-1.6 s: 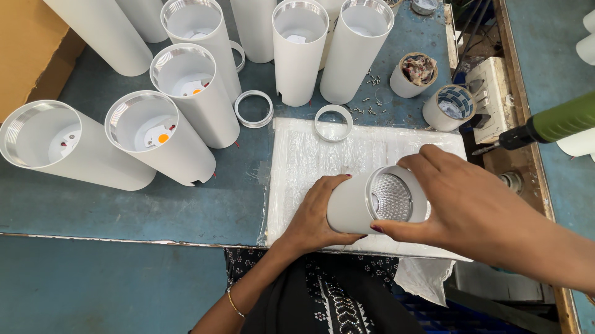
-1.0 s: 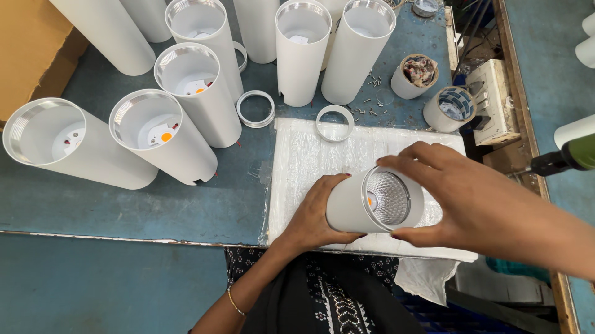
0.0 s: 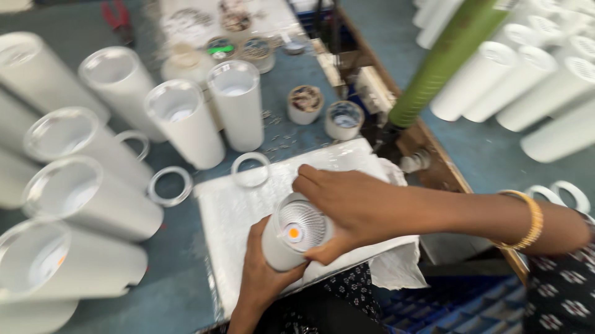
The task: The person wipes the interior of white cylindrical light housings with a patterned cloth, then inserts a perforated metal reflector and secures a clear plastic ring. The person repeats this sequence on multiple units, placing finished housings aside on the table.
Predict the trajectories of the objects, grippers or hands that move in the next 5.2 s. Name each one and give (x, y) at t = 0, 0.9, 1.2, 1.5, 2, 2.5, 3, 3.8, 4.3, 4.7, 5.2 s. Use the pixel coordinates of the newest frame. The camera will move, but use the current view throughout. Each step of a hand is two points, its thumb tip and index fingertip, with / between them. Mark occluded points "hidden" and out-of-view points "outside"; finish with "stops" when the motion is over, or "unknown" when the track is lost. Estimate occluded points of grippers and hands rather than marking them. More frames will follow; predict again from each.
white cylindrical light housing: (292, 236) (266, 233) (271, 231) (286, 232) (291, 235) (294, 239) (282, 240) (286, 239) (288, 243) (291, 240) (304, 237)
white retaining ring with clear cover: (304, 224) (282, 218) (281, 217) (305, 217) (305, 221) (306, 232) (285, 233) (286, 236) (290, 238) (296, 238) (309, 232)
left hand: (308, 260)/(273, 217) (282, 258)/(250, 208) (289, 249)/(252, 206) (294, 248)/(260, 205) (304, 257)/(273, 215) (305, 264)/(275, 219) (298, 266)/(260, 215) (281, 206)/(296, 196) (308, 215)/(297, 210) (278, 213)/(293, 202) (285, 202)/(303, 198)
right hand: (319, 258)/(304, 194) (283, 251)/(287, 192) (298, 250)/(284, 192) (324, 247)/(282, 205) (323, 251)/(286, 191) (322, 269)/(308, 198) (275, 240)/(303, 206) (298, 266)/(295, 202) (299, 277)/(292, 195) (323, 245)/(296, 197) (339, 224)/(307, 194)

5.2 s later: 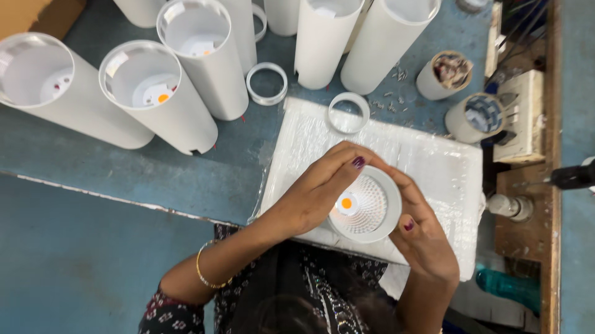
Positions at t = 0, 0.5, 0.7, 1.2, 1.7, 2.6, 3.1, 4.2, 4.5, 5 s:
white cylindrical light housing: (356, 204) (357, 209) (352, 207) (354, 205) (350, 207) (352, 203) (351, 200) stops
left hand: (364, 163)/(379, 169) (384, 185)/(384, 179) (382, 171)/(388, 173) (374, 168)/(384, 175) (390, 165)/(387, 173) (366, 163)/(385, 172) (383, 183)/(381, 170) (396, 196)/(381, 175) (376, 164)/(378, 172) (374, 153)/(382, 164)
right hand: (402, 217)/(379, 166) (396, 238)/(377, 174) (383, 240)/(380, 174) (391, 231)/(378, 172) (393, 226)/(379, 172) (399, 220)/(383, 170) (360, 236)/(387, 158) (350, 237)/(384, 145) (382, 217)/(376, 145) (393, 205)/(380, 150)

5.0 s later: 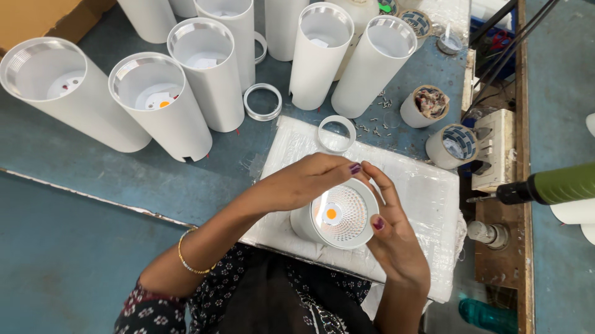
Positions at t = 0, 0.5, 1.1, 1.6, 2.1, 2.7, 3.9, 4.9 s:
left hand: (359, 170)/(366, 182) (372, 183)/(367, 197) (367, 190)/(369, 189) (382, 217)/(364, 194) (384, 196)/(360, 194) (363, 180)/(349, 187) (372, 193)/(363, 205) (371, 205)/(367, 204)
right hand: (375, 221)/(365, 170) (364, 225)/(364, 167) (372, 222)/(368, 163) (342, 238)/(377, 164) (357, 241)/(373, 167) (360, 231)/(362, 164) (367, 236)/(363, 179) (349, 253)/(369, 175)

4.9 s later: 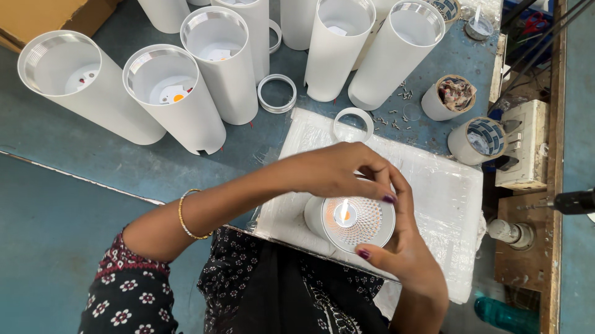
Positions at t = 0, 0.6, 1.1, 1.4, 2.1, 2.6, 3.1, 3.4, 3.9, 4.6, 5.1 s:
white cylindrical light housing: (348, 215) (349, 217) (353, 218) (354, 217) (360, 218) (359, 221) (358, 218) (360, 223) (365, 220) (368, 190) outside
white retaining ring with clear cover: (358, 219) (360, 219) (363, 219) (364, 218) (370, 220) (370, 222) (368, 218) (371, 225) (376, 220) (376, 185) (242, 56)
left hand: (387, 202)/(383, 200) (383, 199)/(380, 200) (335, 222)/(339, 172) (357, 195)/(347, 178) (370, 192)/(348, 185) (335, 230)/(340, 169) (338, 228)/(335, 179) (333, 232)/(335, 185) (360, 196)/(347, 187) (384, 230)/(373, 138) outside
right hand: (362, 251)/(385, 170) (371, 248)/(386, 167) (397, 219)/(394, 231) (382, 232)/(389, 200) (397, 226)/(393, 198) (400, 208)/(394, 205) (397, 203)/(399, 223) (399, 208)/(402, 232) (408, 220)/(395, 222) (382, 182)/(378, 164) (345, 178)/(324, 182)

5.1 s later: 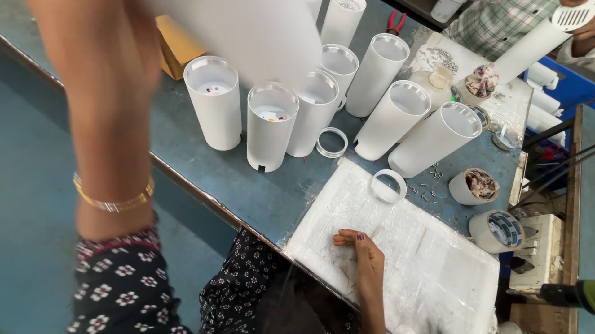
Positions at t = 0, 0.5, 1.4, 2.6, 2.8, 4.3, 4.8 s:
white cylindrical light housing: (251, 37) (243, 20) (260, 56) stops
white retaining ring with clear cover: (322, 105) outside (245, 16) (245, 16) (245, 16) hidden hidden
white cylindrical light housing: (270, 126) (270, 126) (270, 126) (270, 126) (270, 126) (381, 290) (381, 302)
perforated metal reflector: hidden hidden hidden outside outside (450, 327) (390, 302)
left hand: (163, 56)/outside (273, 11)/outside (210, 31)/(199, 9) outside (185, 75)/(182, 29) outside/(376, 250) outside/(379, 263)
right hand: (363, 234)/(341, 234) (354, 235)/(339, 235) (359, 254)/(345, 253) (336, 245)/(324, 244) (333, 239)/(343, 219) outside/(468, 288) outside/(375, 286)

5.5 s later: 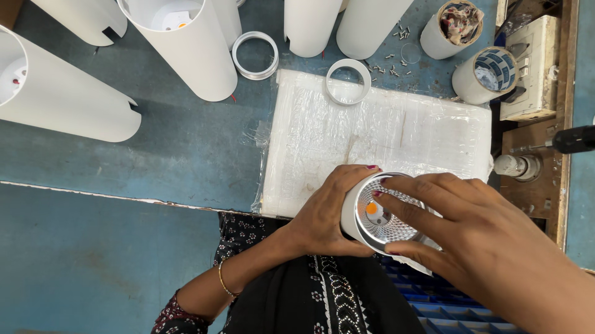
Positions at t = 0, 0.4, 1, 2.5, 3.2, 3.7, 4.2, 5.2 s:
white cylindrical light housing: (381, 212) (382, 213) (382, 210) (380, 205) (376, 205) (365, 199) (370, 205) (373, 211)
perforated metal reflector: (390, 212) (393, 210) (387, 208) (512, 176) (460, 194) (381, 197) (391, 211) (395, 217)
left hand: (377, 254)/(372, 172) (378, 256)/(374, 173) (377, 252)/(373, 170) (358, 239)/(404, 200) (335, 263)/(349, 146) (340, 242)/(322, 137) (342, 242)/(333, 145) (343, 246)/(345, 152)
right hand: (396, 260)/(383, 196) (391, 250)/(390, 192) (399, 248)/(385, 200) (500, 207)/(494, 218) (464, 230)/(461, 206) (421, 247)/(401, 215) (410, 253)/(398, 208) (404, 257)/(383, 197)

